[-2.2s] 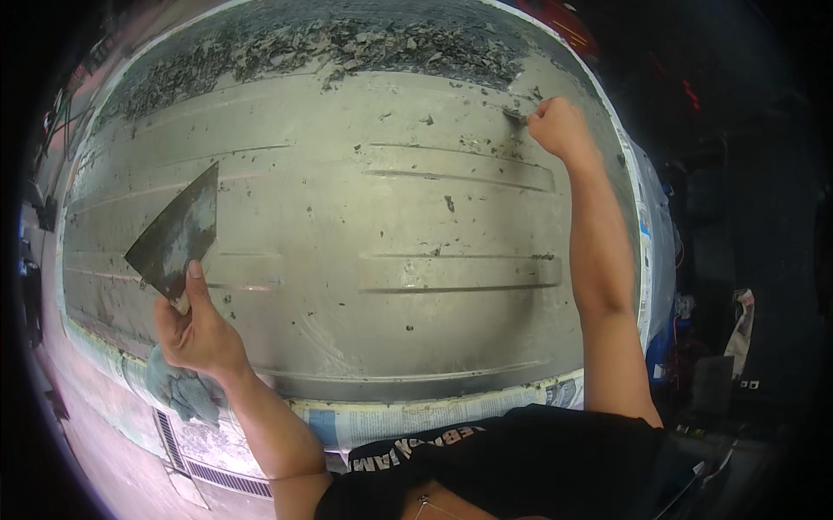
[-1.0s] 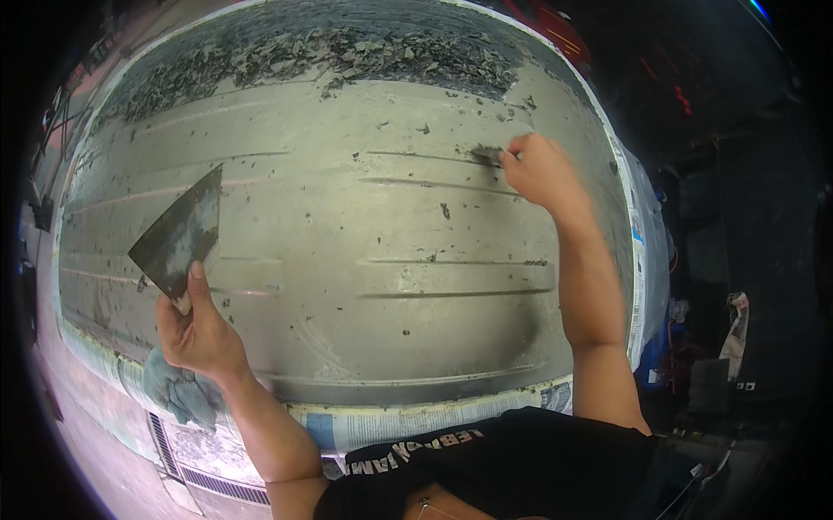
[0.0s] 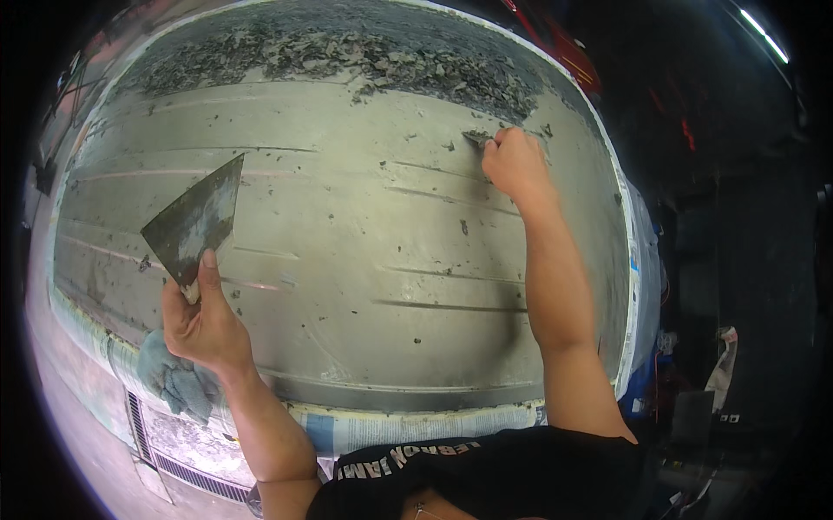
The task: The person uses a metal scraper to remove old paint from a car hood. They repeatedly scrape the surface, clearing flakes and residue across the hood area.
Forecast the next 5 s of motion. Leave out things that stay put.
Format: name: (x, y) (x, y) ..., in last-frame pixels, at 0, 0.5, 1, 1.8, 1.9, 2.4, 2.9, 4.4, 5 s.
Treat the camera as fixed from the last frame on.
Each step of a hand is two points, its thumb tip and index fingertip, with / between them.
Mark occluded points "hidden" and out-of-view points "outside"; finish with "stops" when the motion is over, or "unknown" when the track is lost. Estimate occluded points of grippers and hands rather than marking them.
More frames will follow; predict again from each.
narrow putty knife with wooden handle: (484, 140) (529, 136) (505, 125) (497, 128) (496, 128) (501, 129) (497, 123) (496, 124) (487, 123)
right hand: (492, 147)/(499, 151) (535, 137)/(538, 140) (518, 127)/(523, 125) (506, 132)/(508, 131) (506, 130)/(507, 129) (507, 125)/(513, 123) (508, 126)/(512, 124) (501, 126)/(508, 123) (498, 130)/(504, 125)

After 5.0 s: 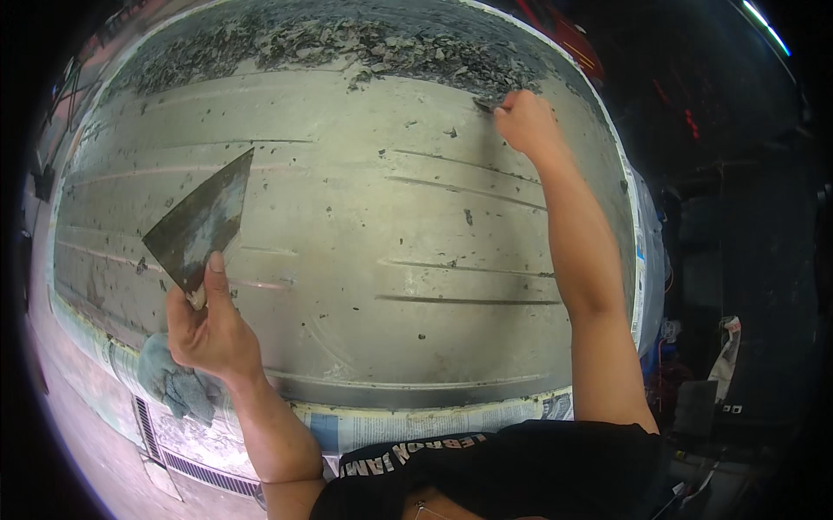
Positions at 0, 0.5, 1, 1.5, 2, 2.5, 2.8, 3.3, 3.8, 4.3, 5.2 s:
wide flat metal scraper: (202, 224) (195, 224) (197, 226) (195, 228) (195, 227) (198, 222) (197, 218) (207, 220) (202, 214) (203, 215) (338, 211)
narrow putty knife with wooden handle: (492, 108) (492, 101) (497, 108) (523, 119) (514, 104) (449, 20) (521, 66) (494, 96) (550, 139) (560, 126) (410, 272)
left hand: (211, 261)/(199, 260) (203, 260)/(192, 257) (204, 259)/(192, 257) (206, 262)/(193, 259) (203, 259)/(190, 258) (208, 258)/(196, 258) (205, 256)/(196, 251) (211, 256)/(202, 252) (209, 253)/(201, 247) (211, 244)/(202, 241) (339, 261)/(339, 231)
right hand: (504, 115)/(510, 110) (502, 106)/(508, 101) (504, 109)/(511, 105) (526, 126)/(532, 125) (514, 109)/(521, 105) (455, 28)/(463, 21) (527, 62)/(532, 49) (505, 124)/(502, 105) (553, 161)/(550, 134) (568, 153)/(571, 133) (422, 254)/(416, 222)

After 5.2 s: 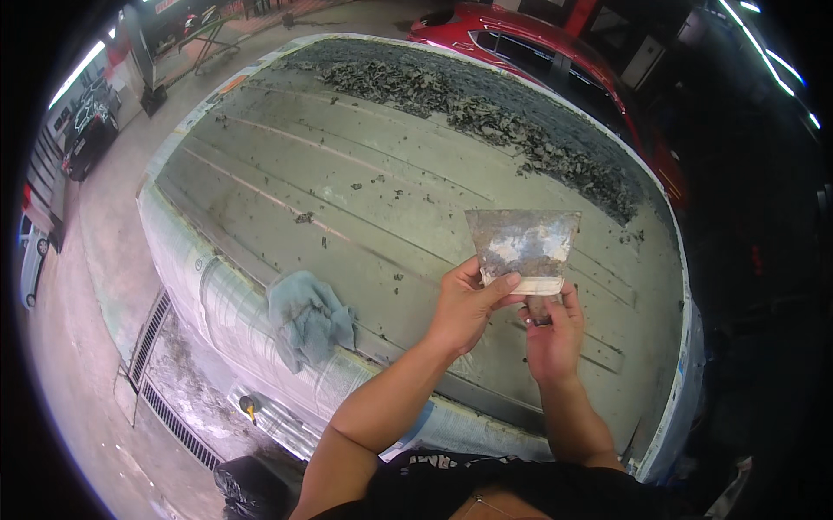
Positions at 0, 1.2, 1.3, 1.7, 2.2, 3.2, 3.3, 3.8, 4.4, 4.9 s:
wide flat metal scraper: (523, 248) (534, 264) (534, 265) (562, 267) (708, 329) (324, 214) (353, 156) (410, 154) (419, 156) (393, 199)
narrow putty knife with wooden handle: (539, 307) (522, 315) (523, 315) (518, 292) (440, 248) (291, 310) (294, 308) (298, 304) stops
left hand: (515, 277)/(515, 261) (514, 287)/(532, 290) (512, 289)/(529, 291) (509, 271)/(529, 282) (444, 270)/(450, 247) (301, 335)/(293, 282) (303, 332)/(297, 280) (307, 326)/(300, 278) stops
right hand: (552, 296)/(552, 276) (549, 288)/(540, 278) (546, 289)/(536, 281) (582, 294)/(573, 278) (710, 338)/(710, 326) (327, 199)/(332, 194) (353, 168)/(357, 161) (404, 144)/(407, 135) (423, 153)/(425, 150) (411, 201)/(404, 191)

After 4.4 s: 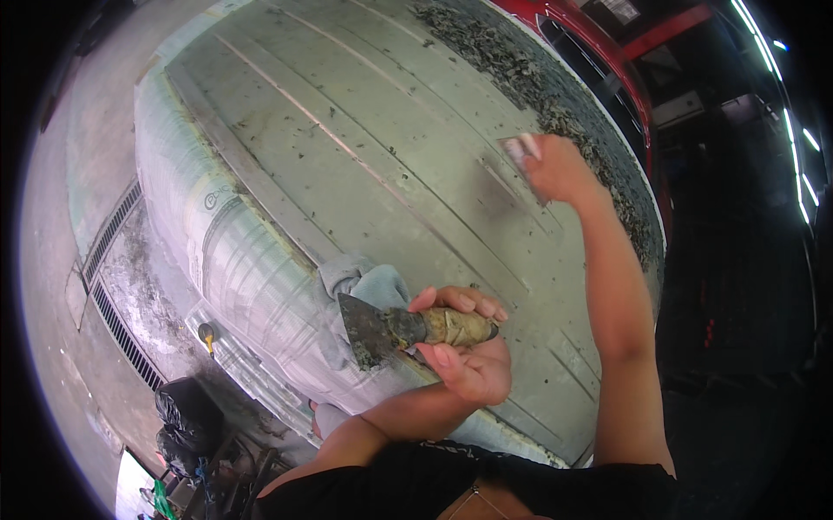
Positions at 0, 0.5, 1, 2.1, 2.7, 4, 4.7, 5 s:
wide flat metal scraper: (521, 159) (480, 192) (399, 152) (390, 126) (427, 119) (416, 112) (409, 91) (418, 113)
narrow putty knife with wooden handle: (414, 328) (415, 328) (410, 328) (417, 324) (431, 317) (448, 314) (444, 308) (450, 310)
left hand: (424, 360)/(419, 290) (430, 357)/(415, 291) (426, 360)/(411, 292) (430, 354)/(422, 287) (440, 347)/(439, 284) (456, 346)/(458, 281) stops
right hand: (529, 160)/(527, 154) (500, 204)/(494, 189) (426, 164)/(418, 154) (416, 137)/(414, 130) (453, 127)/(440, 114) (449, 119)/(423, 108) (429, 97)/(423, 90) (443, 121)/(432, 105)

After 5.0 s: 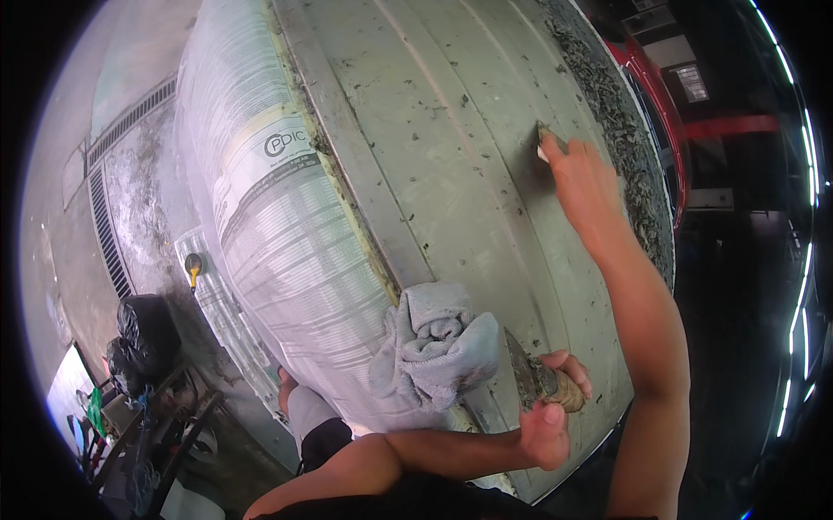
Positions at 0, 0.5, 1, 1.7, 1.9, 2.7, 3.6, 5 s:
wide flat metal scraper: (541, 143) (562, 144) (586, 126) (590, 99) (542, 57) (559, 96) (590, 122) (599, 103)
narrow putty knife with wooden handle: (543, 381) (537, 378) (531, 377) (524, 366) (515, 357) (511, 352) (520, 348) (525, 346)
left hand: (547, 413)/(557, 352) (540, 408)/(553, 349) (528, 407)/(545, 347) (522, 397)/(536, 339) (514, 389)/(529, 332) (506, 383)/(523, 328) (518, 380)/(532, 326) (522, 376)/(537, 326)
right hand: (563, 164)/(559, 142) (587, 154)/(576, 132) (589, 140)/(586, 124) (592, 107)/(593, 95) (553, 68)/(550, 53) (577, 112)/(576, 107) (595, 128)/(590, 113) (607, 121)/(602, 101)

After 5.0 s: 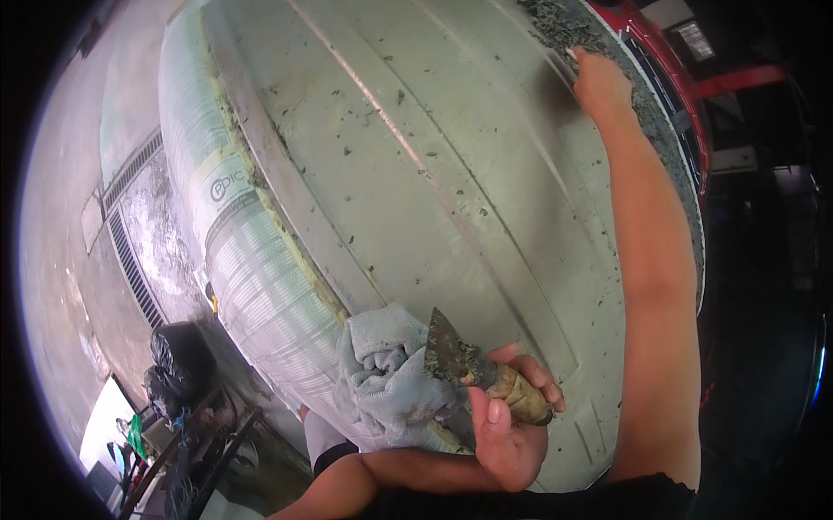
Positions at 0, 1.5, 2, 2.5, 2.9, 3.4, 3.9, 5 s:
wide flat metal scraper: (571, 58) (602, 137) (616, 178) (632, 171) (666, 190) (641, 285) (687, 266) (683, 251)
narrow putty knife with wooden handle: (483, 372) (489, 375) (491, 372) (496, 371) (498, 371) (500, 371) (511, 372) (512, 384)
left hand: (476, 408)/(502, 345) (478, 406)/(506, 347) (482, 401)/(508, 345) (488, 400)/(512, 347) (490, 396)/(515, 347) (498, 391)/(518, 345) (506, 393)/(526, 349) (507, 403)/(525, 353)
right hand: (585, 77)/(574, 55) (622, 166)/(612, 141) (626, 207)/(620, 180) (640, 194)/(634, 172) (669, 204)/(667, 183) (653, 304)/(650, 287) (691, 278)/(690, 268) (689, 264)/(692, 252)

